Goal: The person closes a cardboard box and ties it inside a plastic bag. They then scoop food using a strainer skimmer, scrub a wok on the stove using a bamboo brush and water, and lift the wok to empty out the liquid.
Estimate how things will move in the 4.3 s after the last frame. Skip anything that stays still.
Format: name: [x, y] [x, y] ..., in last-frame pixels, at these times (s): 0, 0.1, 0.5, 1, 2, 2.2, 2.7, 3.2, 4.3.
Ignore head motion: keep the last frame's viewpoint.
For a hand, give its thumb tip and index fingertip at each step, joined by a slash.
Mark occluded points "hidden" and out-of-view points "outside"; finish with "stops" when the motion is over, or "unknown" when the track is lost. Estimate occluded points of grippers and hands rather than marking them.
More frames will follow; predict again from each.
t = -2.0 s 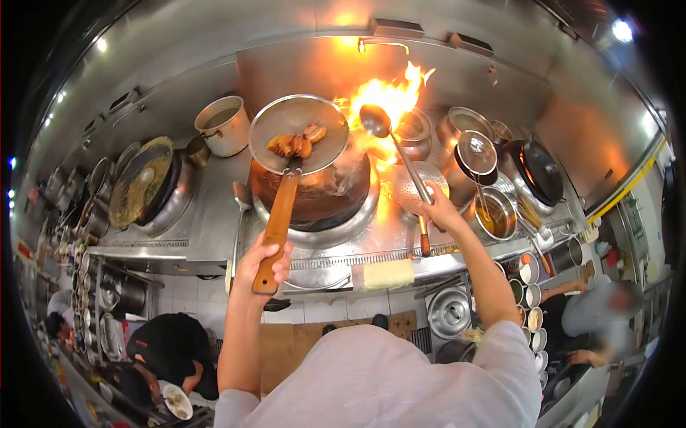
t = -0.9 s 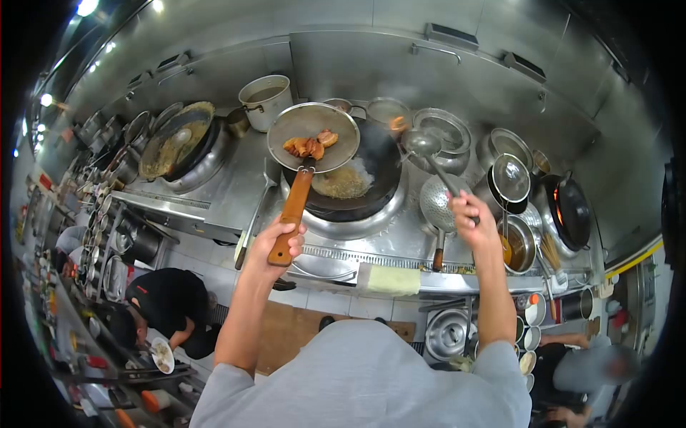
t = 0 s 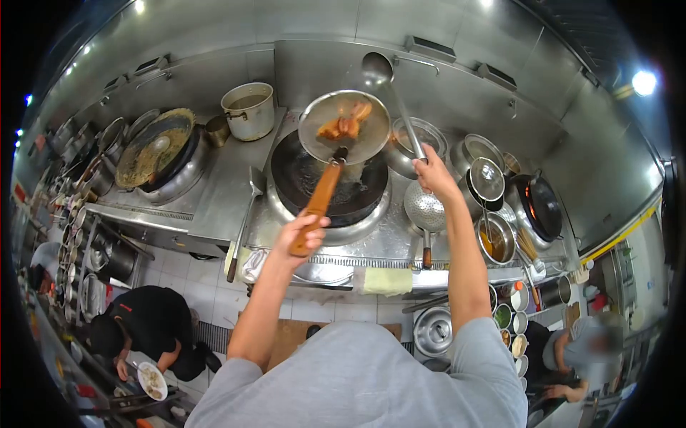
mesh strainer with wooden handle: [343, 131] [350, 149] [362, 146] [387, 152] [430, 209] [432, 210] hidden hidden [429, 207]
long steel ladle: [398, 105] [410, 98] [418, 148] [415, 183] [550, 372] outside hidden hidden hidden
fried meat pieces: [344, 123] [348, 126] [370, 138] [410, 143] [581, 337] [563, 424] hidden hidden hidden
left hand: [308, 213]/[318, 202] [326, 210]/[331, 204] [337, 204]/[345, 196] [374, 219]/[376, 206] [406, 263]/[413, 271] [401, 277]/[409, 286] [434, 369]/[429, 378] [473, 418]/[464, 423] outside
right hand: [415, 159]/[411, 148] [420, 157]/[425, 140] [430, 203]/[432, 189] [430, 215]/[419, 207] [514, 411]/[519, 400] outside unknown

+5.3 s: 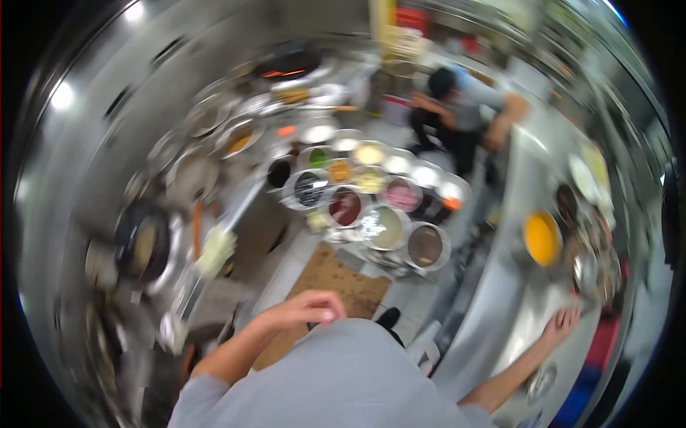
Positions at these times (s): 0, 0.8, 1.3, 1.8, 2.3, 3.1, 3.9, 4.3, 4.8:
mesh strainer with wooden handle: [194, 180] [194, 180] [178, 177] [206, 109] stops
long steel ladle: [580, 287] [172, 167] [168, 123] [175, 91] [159, 137] [123, 205] [191, 192] [196, 186] [171, 176]
black wok: [143, 241] [143, 241] [143, 241] [143, 241] [143, 241] [113, 250] [118, 258] [118, 246] [115, 211]
left hand: [333, 316]/[340, 316] [176, 279]/[181, 273] [175, 223]/[178, 222] [188, 150]/[191, 149] [175, 194]/[185, 190] [129, 280]/[131, 274] [122, 289]/[125, 291] [106, 268]/[111, 270] [86, 199]/[90, 206]
right hand: [576, 309]/[575, 308] [190, 191]/[192, 190] [182, 157]/[185, 153] [186, 125]/[188, 119] [164, 145]/[166, 143] [130, 194]/[130, 200] [202, 220]/[205, 208] [216, 217]/[217, 199] [193, 208]/[193, 189]

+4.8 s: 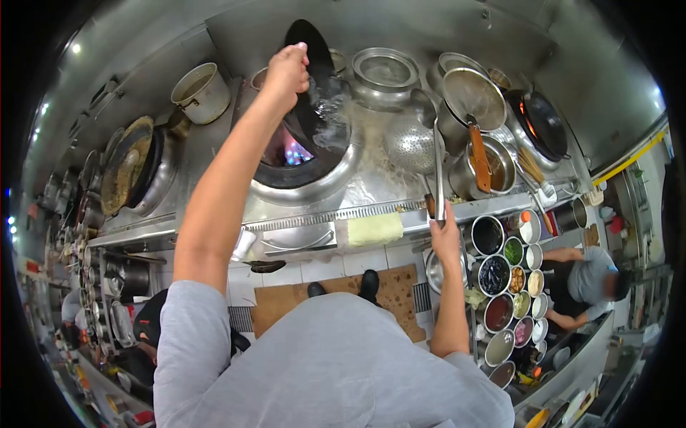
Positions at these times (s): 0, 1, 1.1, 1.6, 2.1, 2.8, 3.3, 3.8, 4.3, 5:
long steel ladle: [436, 150] [405, 18] [396, 29] [402, 13] [389, 81] [345, 108] [294, 172] [361, 96] [376, 82] [316, 138]
black wok: [313, 91] [287, 133] stops
left hand: [302, 40]/[300, 57] [259, 190]/[265, 187] [264, 216]/[266, 211] [262, 284]/[263, 279] [285, 255]/[284, 253] [269, 195]/[273, 187] [262, 176]/[261, 171] [269, 220]/[273, 208] [304, 260]/[305, 253] [263, 183]/[261, 180]
right hand: [433, 218]/[447, 197] [407, 43]/[409, 43] [409, 62]/[411, 58] [402, 38]/[404, 37] [397, 85]/[403, 86] [401, 127]/[382, 130] [335, 204]/[334, 203] [370, 130]/[374, 128] [385, 82]/[388, 84] [359, 158]/[350, 159]

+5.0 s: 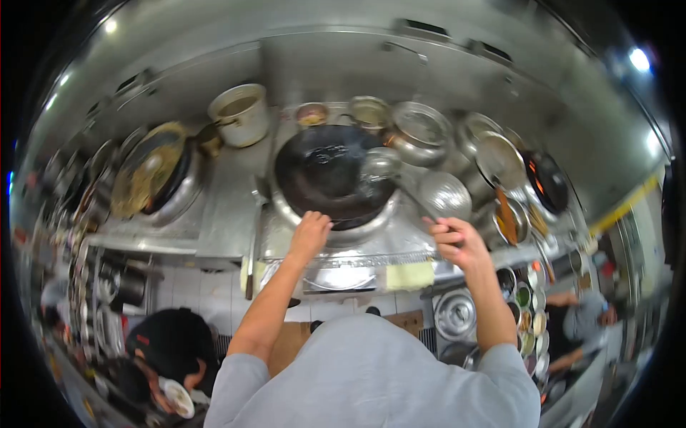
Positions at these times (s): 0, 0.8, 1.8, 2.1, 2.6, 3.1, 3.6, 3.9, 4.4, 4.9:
long steel ladle: [405, 193] [450, 215] [430, 114] [442, 115] [439, 126] [434, 114] [442, 137] [455, 164] [458, 216] [461, 221]
left hand: [329, 224]/[328, 220] [346, 244]/[344, 221] [340, 265]/[338, 249] [318, 292]/[316, 281] [336, 283]/[336, 274] [316, 296]/[314, 286] [346, 289]/[347, 279] [361, 284]/[364, 276] [367, 308]/[375, 302] [414, 305]/[420, 302]
right hand: [442, 215]/[434, 216] [443, 251]/[454, 239] [436, 115]/[439, 117] [442, 139]/[442, 138] [441, 125]/[444, 128] [433, 134]/[435, 135] [450, 144]/[452, 148] [465, 170]/[466, 174] [466, 239]/[468, 242] [465, 274]/[469, 261]

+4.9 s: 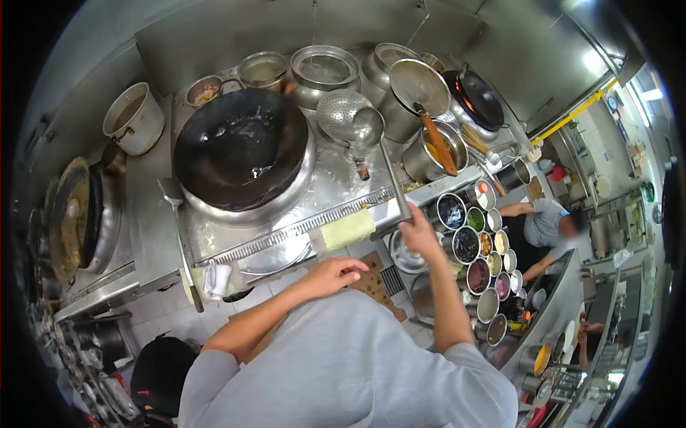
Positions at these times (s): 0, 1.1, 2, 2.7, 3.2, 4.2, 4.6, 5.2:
long steel ladle: [386, 163] [403, 191] [386, 158] [343, 86] [337, 87] [318, 234] [283, 255] [355, 224]
perforated steel skimmer: [343, 118] [361, 144] [355, 135] stops
left hand: [358, 272]/[364, 266] [367, 175]/[365, 180] [353, 180]/[349, 181] [370, 228]/[367, 217] [283, 258]/[277, 239] [202, 298]/[190, 285] [217, 297]/[201, 282] [239, 257]/[234, 237]
right hand: [406, 221]/[407, 204] [417, 245]/[417, 242] [397, 210]/[401, 197] [352, 105]/[356, 97] [354, 93]/[355, 97] [334, 295]/[330, 279] [289, 320]/[290, 300] [355, 280]/[356, 269]

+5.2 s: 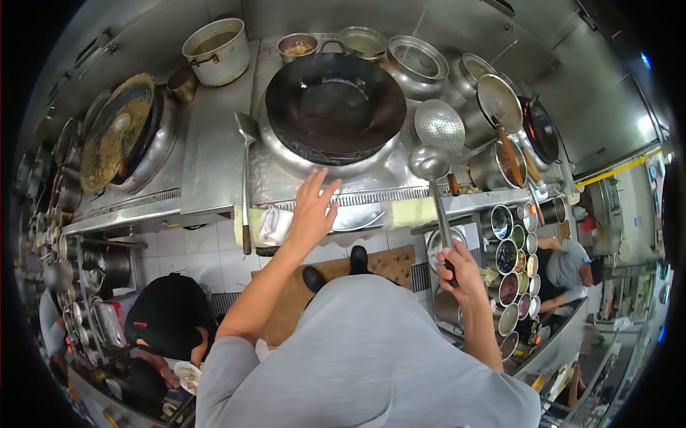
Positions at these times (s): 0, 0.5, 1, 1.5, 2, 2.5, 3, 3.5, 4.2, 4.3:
long steel ladle: [438, 203] [438, 125] [447, 159] [447, 167] [448, 177] [448, 181] [451, 187] stops
long metal spatula: [245, 180] [245, 180] [245, 180] [245, 180] [244, 171] [235, 158] [228, 160] [349, 242] hidden hidden
left hand: [333, 201]/[336, 179] [358, 180]/[356, 150] [363, 182]/[365, 151] [360, 182]/[361, 154] [252, 231]/[243, 217] [234, 204]/[229, 197] [230, 198]/[224, 185] [417, 273]/[426, 264] [435, 343]/[438, 341] [434, 344]/[437, 342]
right hand: [446, 247]/[445, 238] [430, 181]/[442, 167] [458, 209]/[464, 190] [447, 218]/[457, 198] [444, 243]/[461, 230] [448, 260]/[465, 249] [406, 331]/[412, 322] [402, 340]/[407, 333] [395, 408]/[386, 412] [397, 407]/[388, 409]

